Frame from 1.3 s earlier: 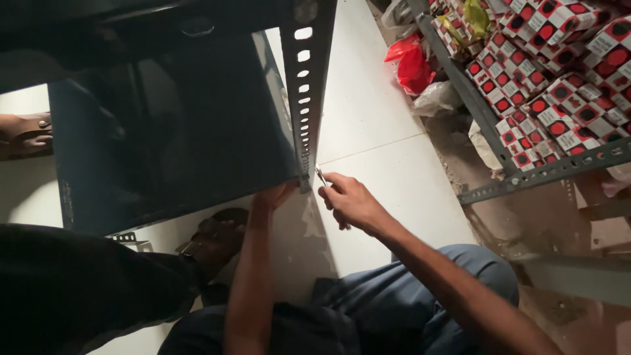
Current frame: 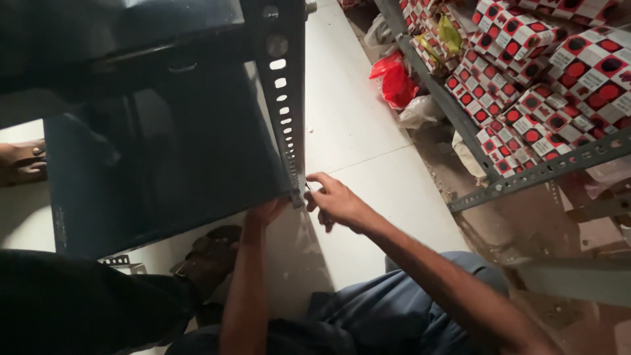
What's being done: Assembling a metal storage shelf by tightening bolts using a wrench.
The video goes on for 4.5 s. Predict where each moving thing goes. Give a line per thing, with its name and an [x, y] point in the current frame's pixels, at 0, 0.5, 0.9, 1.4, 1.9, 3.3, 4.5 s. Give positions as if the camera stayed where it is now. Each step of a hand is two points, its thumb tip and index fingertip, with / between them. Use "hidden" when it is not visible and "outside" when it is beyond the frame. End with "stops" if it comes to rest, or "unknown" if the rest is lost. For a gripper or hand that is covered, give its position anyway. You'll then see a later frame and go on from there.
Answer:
silver open-ended wrench: [311, 192] [317, 179] [307, 161] hidden hidden [356, 195] [325, 194]
left hand: [280, 181]/[285, 176] [280, 178]/[286, 173] [278, 178]/[288, 171] [269, 176]/[287, 166] [265, 181]/[284, 172] [269, 177]/[291, 167] [287, 179]/[306, 172]
right hand: [311, 195]/[306, 185] [316, 188]/[310, 174] [311, 159]/[307, 157] [294, 113]/[287, 117] [291, 127]/[286, 129] [364, 179]/[364, 168] [325, 199]/[323, 175]

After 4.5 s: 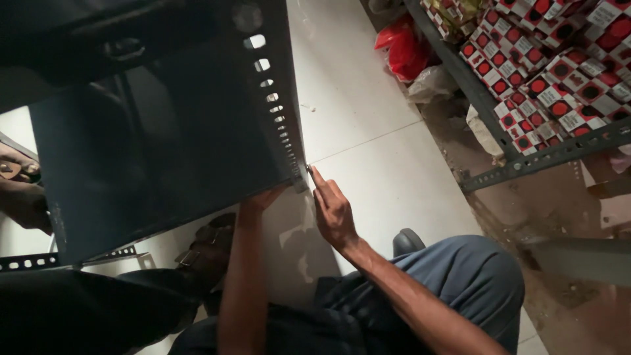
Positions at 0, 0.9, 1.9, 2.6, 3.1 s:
silver open-ended wrench: [317, 185] [309, 179] [266, 164] [293, 162] [274, 162]
left hand: [276, 171]/[296, 162] [250, 229]/[273, 220] [230, 149]/[251, 135] [206, 149]/[240, 136] [183, 154]/[217, 139]
right hand: [317, 190]/[314, 165] [310, 183]/[307, 164] [265, 170]/[260, 146] [281, 154]/[281, 142] [273, 165]/[270, 151]

